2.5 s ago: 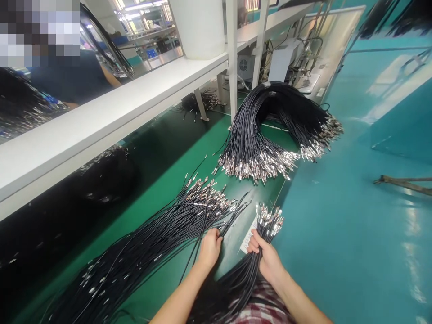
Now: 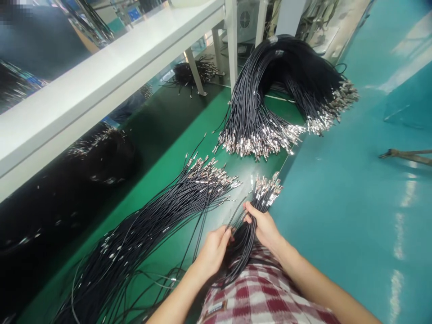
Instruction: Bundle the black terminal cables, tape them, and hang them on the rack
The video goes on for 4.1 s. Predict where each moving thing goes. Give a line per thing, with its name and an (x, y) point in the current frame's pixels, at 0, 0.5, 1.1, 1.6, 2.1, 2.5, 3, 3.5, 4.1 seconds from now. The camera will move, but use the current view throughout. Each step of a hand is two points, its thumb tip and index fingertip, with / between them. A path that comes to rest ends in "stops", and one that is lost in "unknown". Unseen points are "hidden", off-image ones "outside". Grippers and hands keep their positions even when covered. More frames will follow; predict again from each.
bundle of black terminal cables: (244, 241) (245, 243) (241, 242) (241, 242) (245, 241) (246, 243) (252, 244) (185, 298) (214, 273)
left hand: (232, 229)/(235, 239) (245, 226)/(249, 233) (203, 203)/(204, 203) (220, 217)/(219, 220) (233, 234)/(231, 238) (235, 236)/(236, 238) (246, 224)/(252, 224) outside (160, 218)/(150, 207)
right hand: (246, 201)/(244, 206) (246, 205)/(247, 211) (249, 202)/(250, 207) (250, 200)/(251, 205) (256, 201)/(251, 204) (263, 202)/(255, 207) (255, 209)/(254, 214) (166, 260)/(185, 243) (224, 231)/(232, 236)

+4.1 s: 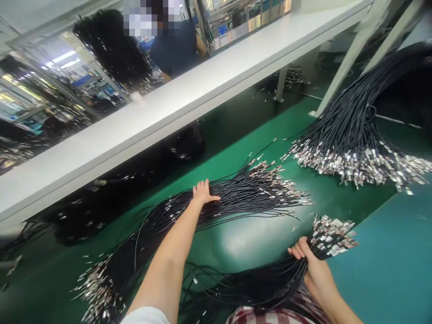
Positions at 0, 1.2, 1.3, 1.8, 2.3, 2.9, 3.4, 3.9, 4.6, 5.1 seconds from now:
bundle of black terminal cables: (277, 277) (281, 277) (283, 278) (292, 287) (300, 287) (303, 280) (301, 280) (307, 285) (305, 289) (298, 290)
left hand: (218, 198)/(211, 185) (231, 223)/(223, 213) (234, 232)/(227, 225) (263, 234)/(262, 233) (273, 245)/(274, 243) (298, 243)/(295, 241) (295, 226)/(294, 228) (325, 242)/(314, 241) (289, 259)/(287, 257) (281, 262)/(278, 268)
right hand: (299, 239)/(303, 249) (302, 238)/(304, 245) (304, 239)/(306, 246) (321, 251)/(322, 263) (327, 252)/(318, 246) (319, 243)/(316, 247) (319, 243)/(311, 238) (338, 256)/(327, 264) (338, 259)/(319, 253) (331, 255)/(325, 255)

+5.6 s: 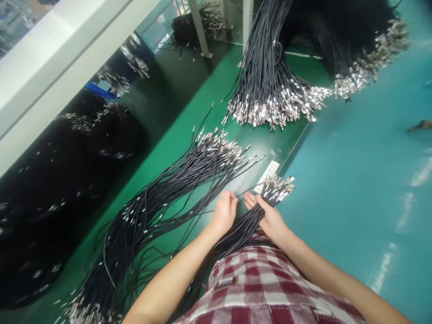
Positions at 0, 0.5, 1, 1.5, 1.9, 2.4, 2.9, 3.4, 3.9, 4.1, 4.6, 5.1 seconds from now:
bundle of black terminal cables: (243, 229) (239, 230) (240, 228) (243, 225) (250, 223) (246, 227) (241, 230) (241, 227) (242, 225) (248, 224) (242, 226) (239, 227)
left hand: (236, 199)/(238, 202) (226, 196)/(226, 200) (232, 195)/(232, 198) (237, 206)/(238, 210) (248, 202)/(251, 210) (237, 195)/(237, 199) (234, 192)/(234, 194) (232, 193)/(234, 193) (230, 196)/(232, 195) (239, 218)/(243, 218) (230, 189)/(232, 192) (223, 191)/(224, 190)

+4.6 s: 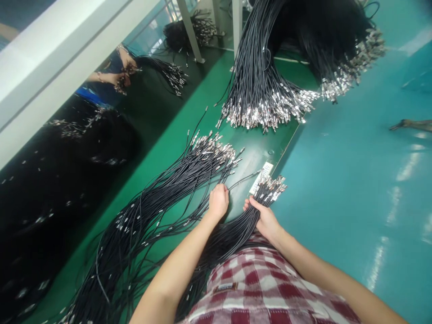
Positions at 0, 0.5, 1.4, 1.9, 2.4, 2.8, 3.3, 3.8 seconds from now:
bundle of black terminal cables: (240, 229) (237, 229) (249, 226) (240, 229) (242, 227) (243, 228) (244, 233) (235, 250)
left hand: (227, 192)/(229, 194) (219, 194)/(220, 192) (246, 212)/(247, 218) (215, 192)/(215, 194) (237, 216)/(237, 219) (237, 221)/(236, 226) (233, 234)/(234, 243) (195, 215)/(199, 216)
right hand: (249, 197)/(250, 197) (249, 197)/(249, 198) (249, 198)/(251, 199) (250, 197)/(251, 195) (249, 197)/(250, 196) (249, 199)/(249, 198) (249, 203)/(246, 198) (248, 216)/(250, 214)

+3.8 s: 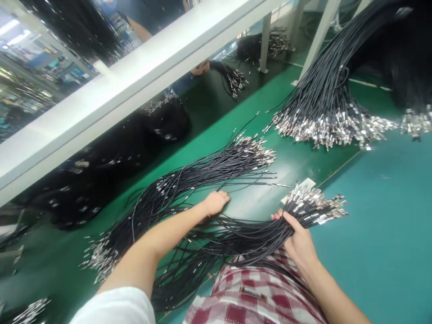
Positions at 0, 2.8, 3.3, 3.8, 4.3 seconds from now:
bundle of black terminal cables: (260, 238) hidden hidden hidden outside
left hand: (222, 199)/(224, 202) (158, 241)/(147, 241) unknown

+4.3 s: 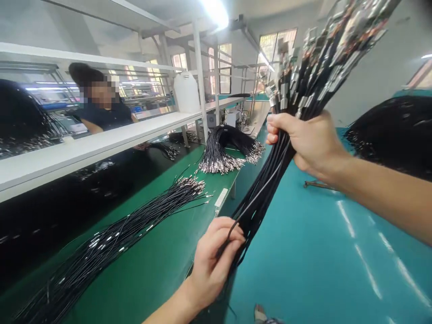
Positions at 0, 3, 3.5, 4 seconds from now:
bundle of black terminal cables: (255, 202) (200, 173) (188, 207) (172, 256)
small white tape roll: (68, 140) (68, 140) (70, 151) (131, 206)

